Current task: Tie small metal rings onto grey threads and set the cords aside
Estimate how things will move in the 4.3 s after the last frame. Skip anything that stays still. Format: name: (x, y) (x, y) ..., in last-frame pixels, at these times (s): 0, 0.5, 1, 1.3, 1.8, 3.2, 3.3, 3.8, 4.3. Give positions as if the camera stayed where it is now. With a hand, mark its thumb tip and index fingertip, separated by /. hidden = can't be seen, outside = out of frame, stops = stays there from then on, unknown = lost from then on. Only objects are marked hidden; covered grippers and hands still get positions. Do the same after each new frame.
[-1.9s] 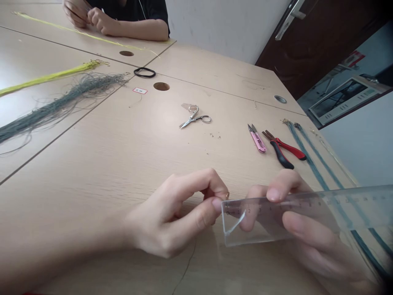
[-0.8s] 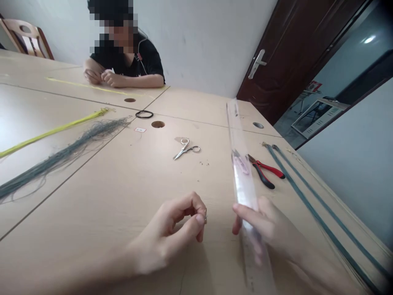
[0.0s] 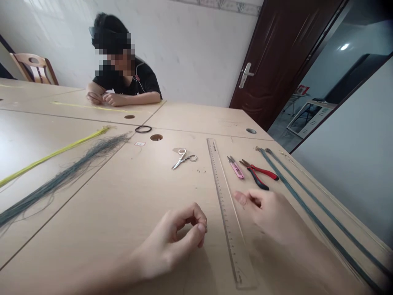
grey thread with small metal ring: (204, 228) (214, 233) (214, 232) (214, 236) (214, 235) (218, 239) stops
left hand: (205, 225)/(200, 238) (211, 237)/(209, 247) (208, 231)/(205, 239) (207, 238)/(205, 244) (205, 236)/(207, 240) (212, 242)/(213, 249) (212, 244)/(213, 251) stops
right hand: (230, 199)/(253, 218) (216, 231)/(220, 239) (222, 235)/(223, 241) (216, 237)/(223, 252) (216, 234)/(217, 247) (221, 245)/(223, 248) (222, 247)/(222, 247) (217, 232)/(222, 248) (223, 246)/(220, 241)

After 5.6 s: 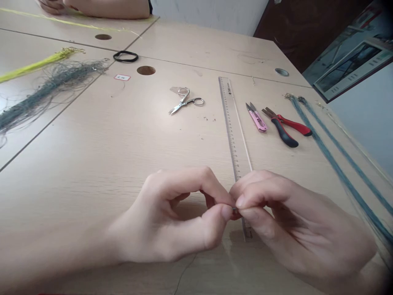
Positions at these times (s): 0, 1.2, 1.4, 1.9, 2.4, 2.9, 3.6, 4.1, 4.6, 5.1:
grey thread with small metal ring: (235, 209) (237, 211) (237, 213) (238, 216) stops
left hand: (222, 211)/(228, 221) (222, 219)/(232, 229) (224, 222)/(235, 231) (227, 224)/(236, 235) (227, 223)/(236, 234) (227, 224)/(235, 234) (229, 224)/(235, 235) (228, 223)/(231, 231) stops
right hand: (240, 210)/(243, 220) (238, 199)/(245, 222) (236, 201)/(242, 219) (236, 209)/(247, 224) (237, 213)/(251, 228) (240, 213)/(253, 231) (242, 215)/(256, 234) stops

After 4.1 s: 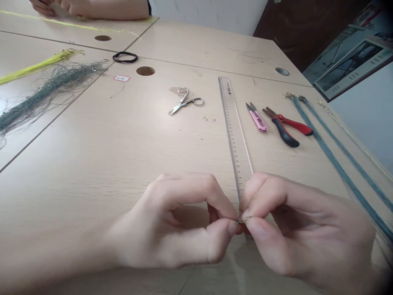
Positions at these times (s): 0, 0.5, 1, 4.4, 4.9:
grey thread with small metal ring: (240, 221) (240, 220) (240, 220) (333, 61) hidden
right hand: (244, 217)/(257, 237) (243, 218)/(260, 237) (243, 219)/(261, 237) (323, 64)/(330, 53) (220, 112)/(221, 115)

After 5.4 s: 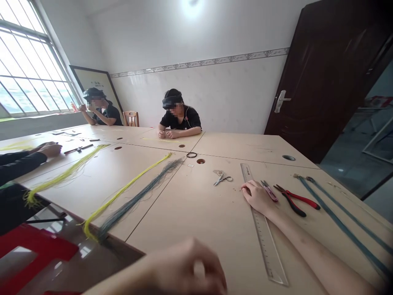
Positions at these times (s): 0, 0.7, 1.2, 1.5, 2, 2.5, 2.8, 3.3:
grey thread with small metal ring: hidden hidden hidden (182, 158) (180, 140) (176, 114) (162, 73) hidden

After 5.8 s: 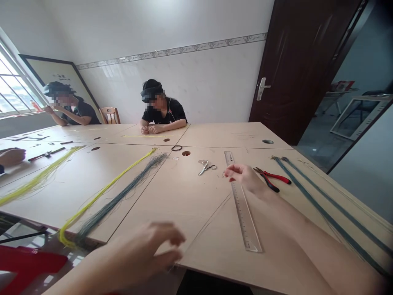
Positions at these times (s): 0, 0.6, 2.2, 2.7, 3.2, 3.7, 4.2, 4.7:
grey thread with small metal ring: (223, 175) (226, 183) (244, 170) (242, 171) (241, 171) (230, 175) (228, 183) (227, 185)
left hand: (181, 247)/(182, 245) (227, 184)/(226, 188) (123, 131)/(123, 131) (159, 138)/(158, 140) (172, 140)/(170, 139) (226, 177)/(229, 178) (229, 184)/(227, 192) (227, 185)/(226, 192)
right hand: (226, 170)/(226, 174) (226, 181)/(225, 185) (244, 168)/(245, 173) (244, 171)/(242, 174) (242, 171)/(240, 175) (234, 172)/(230, 179) (229, 179)/(228, 185) (229, 179)/(227, 182)

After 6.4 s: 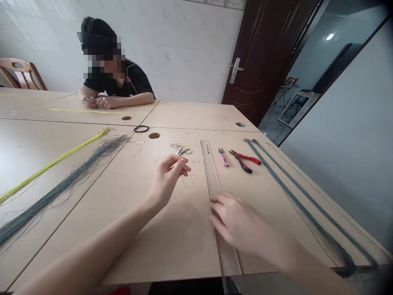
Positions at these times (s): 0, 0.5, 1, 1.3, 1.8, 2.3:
clear plastic ruler: (214, 197) (235, 184) (266, 165) (273, 135) (268, 178) (265, 177)
grey thread with small metal ring: (187, 162) (194, 166) (195, 169) (197, 172) (200, 179) (204, 179)
left hand: (187, 161)/(187, 165) (192, 166)/(193, 170) (195, 167)/(196, 174) (198, 171)/(198, 179) (202, 179)/(203, 187) (204, 184)/(206, 190)

